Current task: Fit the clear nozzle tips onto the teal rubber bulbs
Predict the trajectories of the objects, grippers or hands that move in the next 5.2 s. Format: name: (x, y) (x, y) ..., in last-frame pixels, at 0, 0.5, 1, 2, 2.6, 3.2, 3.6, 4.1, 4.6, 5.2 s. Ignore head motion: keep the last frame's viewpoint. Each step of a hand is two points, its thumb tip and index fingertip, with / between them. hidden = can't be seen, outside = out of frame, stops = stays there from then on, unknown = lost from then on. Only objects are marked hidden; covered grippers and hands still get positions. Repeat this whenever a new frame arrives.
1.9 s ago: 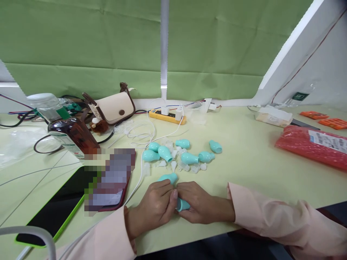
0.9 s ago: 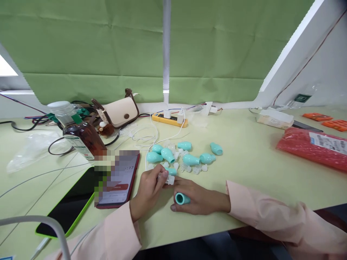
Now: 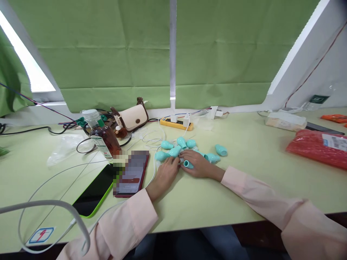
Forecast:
teal rubber bulb: (188, 165) (192, 158) (193, 176) (180, 162) (173, 161) stops
clear plastic nozzle base: hidden hidden hidden hidden (177, 167) (175, 167) (171, 164) (180, 174) (178, 173) (182, 175)
left hand: (177, 165)/(179, 164) (180, 163)/(181, 162) (189, 187)/(185, 182) (172, 167)/(176, 161) (180, 167)/(177, 166) (179, 168)/(177, 165) (174, 163)/(171, 161) (184, 174)/(182, 172) (183, 173)/(182, 172) (186, 177)/(188, 173)
right hand: (181, 166)/(178, 162) (185, 159)/(187, 155) (190, 175)/(193, 172) (191, 161)/(189, 159) (190, 169)/(187, 166) (189, 171)/(187, 171) (187, 171)/(185, 169) (184, 169)/(183, 170) (188, 177)/(186, 173) (187, 178)/(184, 174)

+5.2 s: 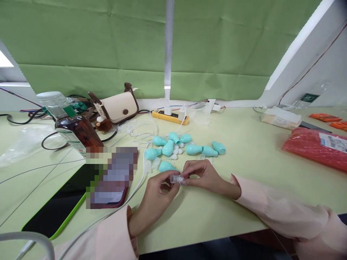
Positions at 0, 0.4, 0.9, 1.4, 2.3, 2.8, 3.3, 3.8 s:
teal rubber bulb: (166, 167) (166, 167) (166, 167) (166, 167) (176, 168) (184, 152) (190, 157) (192, 165)
clear plastic nozzle base: (176, 179) (175, 179) (177, 176) (178, 178) (167, 170) (171, 167) (170, 170) (173, 172)
left hand: (181, 183)/(183, 177) (182, 180)/(181, 174) (181, 182)/(180, 171) (183, 184)/(183, 174) (174, 172)/(170, 167) (175, 172)/(170, 166) (177, 174)/(172, 166) (179, 175)/(176, 169)
right hand: (182, 183)/(179, 179) (183, 181)/(179, 180) (183, 180)/(179, 169) (184, 184)/(180, 174) (176, 179)/(170, 176) (191, 161)/(195, 158) (189, 168)/(192, 150) (192, 167)/(200, 158)

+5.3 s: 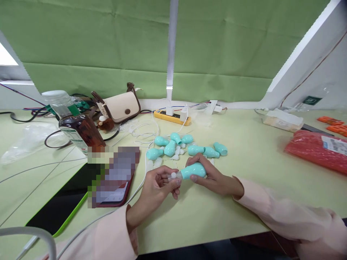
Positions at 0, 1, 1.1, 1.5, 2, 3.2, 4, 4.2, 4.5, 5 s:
teal rubber bulb: (194, 171) (189, 174) (189, 174) (184, 181) (164, 185) (171, 188) (171, 191) (171, 193) (171, 195) (196, 151)
clear plastic nozzle base: (176, 176) (176, 180) (177, 181) (170, 166) (169, 163) (186, 185) (184, 185) (184, 187) (183, 187) (209, 140)
translucent nozzle tip: (211, 162) (211, 162) (211, 162) (211, 162) (211, 163) (197, 181) (192, 181) (192, 184) (191, 183) (215, 134)
left hand: (183, 180)/(179, 176) (180, 185)/(185, 182) (180, 186)/(186, 183) (177, 171)/(174, 168) (173, 167)/(174, 165) (189, 195)/(189, 183) (183, 192)/(187, 181) (184, 194)/(189, 184) (183, 193)/(188, 183) (179, 184)/(181, 163)
right hand: (191, 177)/(189, 167) (186, 166)/(188, 173) (185, 165)/(188, 173) (184, 182)/(178, 180) (216, 164)/(210, 163) (206, 186)/(204, 184) (198, 187)/(199, 186) (198, 190)/(202, 189) (197, 189)/(201, 188) (215, 133)/(215, 133)

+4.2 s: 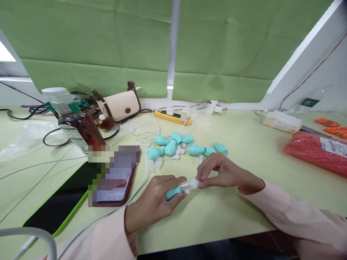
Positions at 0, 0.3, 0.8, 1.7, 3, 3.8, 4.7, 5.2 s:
teal rubber bulb: (172, 193) (172, 194) (198, 151) (210, 137) stops
clear plastic nozzle base: (185, 187) (185, 187) (211, 140) (214, 128) stops
translucent nozzle tip: (194, 183) (193, 183) (217, 134) (216, 124) stops
clear plastic nozzle base: hidden hidden hidden hidden (170, 169) (169, 168) (178, 172) (177, 172)
left hand: (185, 193)/(191, 184) (185, 193)/(189, 183) (181, 184)/(182, 162) (163, 166)/(170, 167) (173, 173)/(169, 162) (172, 169)/(169, 162) (181, 176)/(178, 162) (181, 178)/(177, 160)
right hand: (200, 190)/(203, 189) (199, 189)/(203, 188) (216, 133)/(216, 133) (212, 130)/(213, 124) (186, 169)/(182, 168) (179, 166)/(176, 167) (186, 176)/(182, 173) (186, 179)/(181, 177)

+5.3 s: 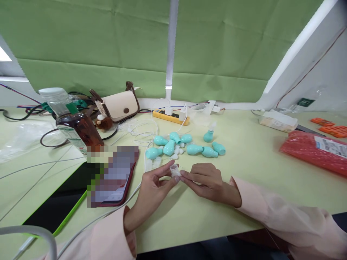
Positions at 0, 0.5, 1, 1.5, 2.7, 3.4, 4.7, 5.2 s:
teal rubber bulb: (194, 149) (194, 149) (194, 149) (194, 149) (196, 147) (189, 179) (184, 193) (184, 194)
clear plastic nozzle base: (175, 172) (177, 173) (164, 164) (167, 170) (175, 169) (170, 166) (170, 184) (170, 187)
left hand: (180, 178)/(176, 160) (181, 178)/(182, 161) (171, 164)/(165, 155) (173, 164)/(171, 160) (181, 179)/(180, 164) (172, 164)/(169, 154) (170, 168)/(166, 179) (167, 172)/(164, 184)
right hand: (184, 179)/(180, 178) (182, 176)/(179, 172) (180, 165)/(177, 159) (177, 161)/(177, 157) (195, 152)/(189, 139) (192, 196)/(192, 175) (180, 196)/(180, 194) (179, 200)/(180, 191)

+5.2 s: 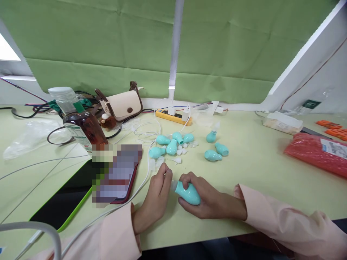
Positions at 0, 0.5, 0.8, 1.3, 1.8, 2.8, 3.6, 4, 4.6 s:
teal rubber bulb: (188, 193) (186, 191) (188, 193) (169, 182) (168, 181) (171, 185) (181, 176) (211, 140) hidden
clear plastic nozzle base: (173, 186) (173, 190) (175, 189) (159, 166) (183, 174) (184, 181) (195, 163) (214, 132) hidden
translucent nozzle tip: (178, 160) (178, 160) (178, 160) (178, 160) (180, 160) (192, 177) (202, 156) (216, 129) hidden
left hand: (171, 171)/(168, 183) (171, 175)/(170, 187) (172, 177)/(172, 188) (170, 169)/(165, 170) (182, 180)/(180, 174) (186, 186)/(184, 182) (188, 194)/(182, 162) (178, 180)/(183, 168) (175, 181)/(179, 182)
right hand: (183, 199)/(183, 190) (184, 206)/(184, 186) (187, 207)/(181, 185) (186, 170)/(186, 153) (181, 164)/(177, 161) (197, 182)/(195, 173) (201, 156)/(199, 152) (213, 127)/(213, 126) (193, 148)/(188, 144)

